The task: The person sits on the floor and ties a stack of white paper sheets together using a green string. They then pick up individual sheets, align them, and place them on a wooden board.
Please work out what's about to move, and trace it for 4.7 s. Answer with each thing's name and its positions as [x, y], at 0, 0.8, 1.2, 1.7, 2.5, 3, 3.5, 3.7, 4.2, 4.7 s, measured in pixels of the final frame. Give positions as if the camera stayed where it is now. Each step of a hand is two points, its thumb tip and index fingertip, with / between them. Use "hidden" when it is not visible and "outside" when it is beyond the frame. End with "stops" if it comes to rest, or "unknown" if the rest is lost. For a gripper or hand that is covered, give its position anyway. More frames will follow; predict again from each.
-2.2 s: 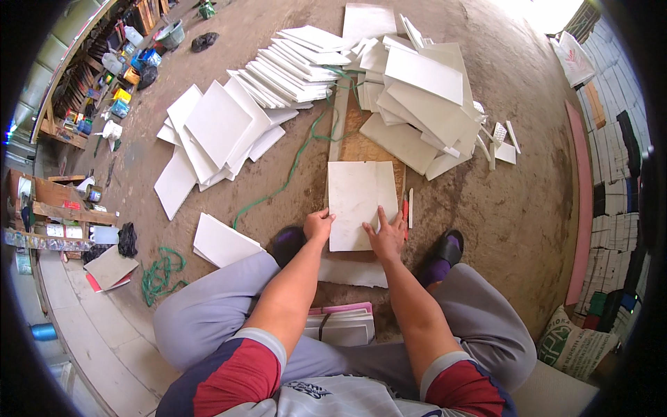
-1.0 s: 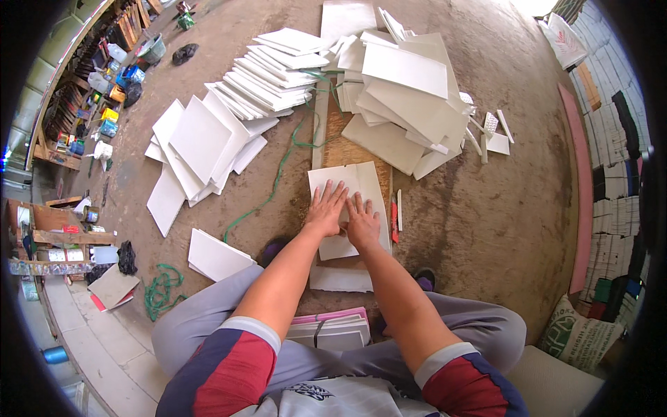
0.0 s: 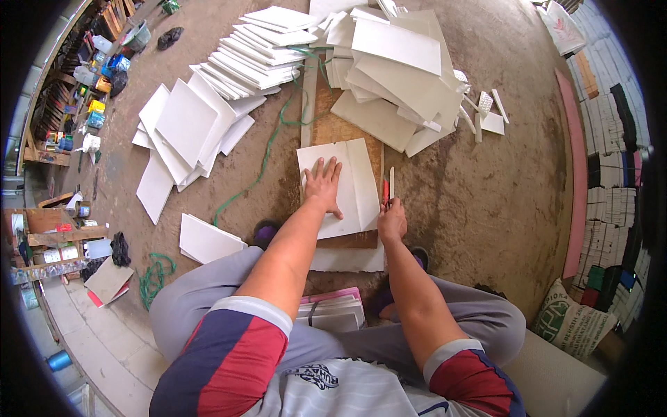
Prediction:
red utility knife: [386, 193] [390, 191] [392, 188] [355, 159] [351, 171] [361, 221] [363, 238] [365, 238] [371, 198] [352, 153]
right hand: [383, 206]/[390, 203] [385, 205]/[392, 200] [392, 195]/[396, 196] [362, 174]/[359, 153] [354, 180]/[356, 162] [363, 236]/[365, 214] [367, 261]/[368, 235] [366, 263]/[368, 237] [376, 217]/[373, 196] [355, 174]/[356, 149]

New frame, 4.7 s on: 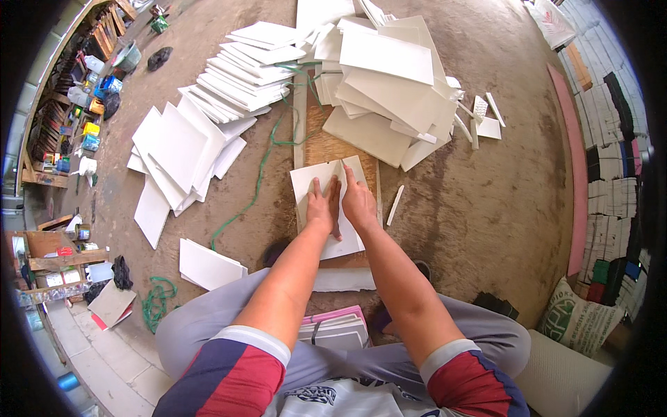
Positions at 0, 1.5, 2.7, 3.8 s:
red utility knife: [346, 171] [361, 253] [357, 184] [348, 187]
right hand: [351, 191]/[350, 166] [365, 275]/[367, 252] [363, 206]/[362, 183] [350, 202]/[351, 184]

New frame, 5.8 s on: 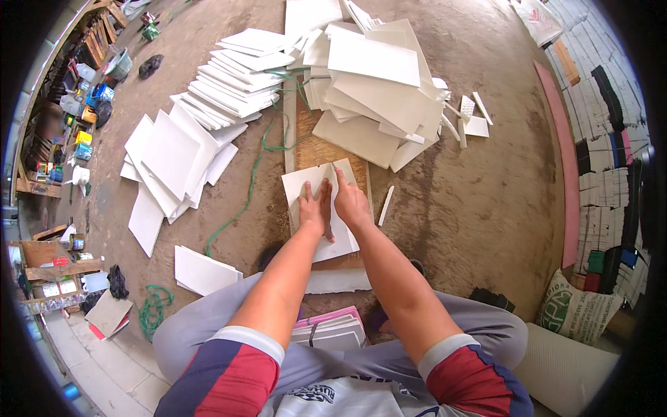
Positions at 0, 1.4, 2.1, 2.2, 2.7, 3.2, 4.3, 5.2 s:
red utility knife: [337, 173] [352, 243] [358, 221] [352, 206] [334, 169] [331, 167] [355, 252] [336, 172]
right hand: [342, 190]/[339, 168] [358, 264]/[357, 240] [367, 242]/[361, 222] [361, 229]/[357, 205] [339, 186]/[337, 164] [331, 177]/[335, 164] [361, 272]/[359, 250] [343, 190]/[339, 167]

